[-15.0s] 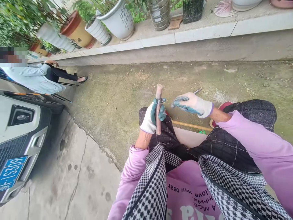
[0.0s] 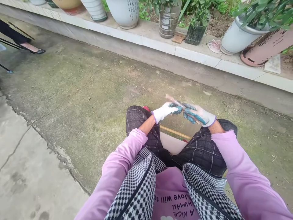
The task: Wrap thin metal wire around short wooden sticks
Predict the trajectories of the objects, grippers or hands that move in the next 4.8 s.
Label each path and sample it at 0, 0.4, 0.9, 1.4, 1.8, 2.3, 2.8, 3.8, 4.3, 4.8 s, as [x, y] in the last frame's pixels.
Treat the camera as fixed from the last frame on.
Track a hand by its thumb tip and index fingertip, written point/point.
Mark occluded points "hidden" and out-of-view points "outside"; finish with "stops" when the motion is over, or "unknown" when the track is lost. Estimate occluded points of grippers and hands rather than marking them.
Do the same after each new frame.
thick wooden stick wrapped with wire: [181, 106] [183, 107] [182, 114] [182, 122] [187, 108] [183, 120] [181, 105] [187, 102] [185, 101] [180, 105]
left hand: [182, 110]/[180, 109] [181, 110]/[180, 110] [177, 118]/[176, 120] [177, 112]/[178, 113] [181, 117]/[178, 119] unknown

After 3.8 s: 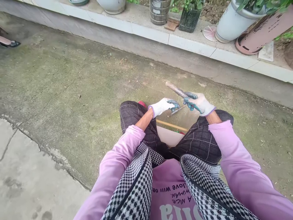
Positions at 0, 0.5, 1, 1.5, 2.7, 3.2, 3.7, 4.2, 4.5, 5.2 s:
thick wooden stick wrapped with wire: [182, 94] [180, 94] [176, 98] [177, 99] [181, 99] [227, 57] [198, 66] [186, 70] [183, 74] [186, 71]
left hand: [177, 108]/[177, 109] [174, 106]/[180, 104] [177, 97]/[172, 100] [180, 102]/[174, 103] [176, 104]/[175, 104] [175, 73]/[176, 75] [185, 90]/[189, 80] [182, 78]/[182, 80] [177, 78]/[176, 81] [178, 80]/[178, 83]
right hand: [182, 101]/[181, 96] [182, 100]/[180, 93] [178, 104]/[174, 96] [177, 103]/[173, 97] [184, 106]/[181, 103] [221, 63]/[222, 65] [196, 71]/[196, 68] [184, 73]/[183, 71] [183, 78]/[181, 74] [188, 74]/[185, 78]

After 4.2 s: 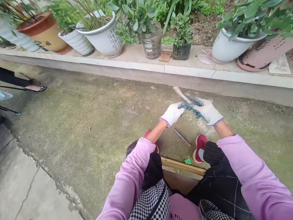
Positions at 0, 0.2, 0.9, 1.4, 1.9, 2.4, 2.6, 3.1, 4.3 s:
thick wooden stick wrapped with wire: [188, 101] [186, 101] [188, 106] [187, 116] [191, 99] [185, 120] [188, 111] [189, 101] [187, 104]
left hand: [185, 109]/[186, 111] [180, 109]/[180, 112] [181, 113]/[182, 114] [178, 110]/[177, 111] [182, 111]/[181, 113] [176, 110]/[176, 112] [177, 107]/[176, 107] [185, 111]/[185, 112] [179, 110]/[179, 111]
right hand: [186, 107]/[185, 101] [187, 106]/[184, 100] [191, 112]/[188, 111] [192, 120]/[191, 120] [191, 106]/[191, 103] [189, 124]/[187, 124] [191, 118]/[187, 115] [190, 106]/[190, 104] [190, 109]/[190, 107]

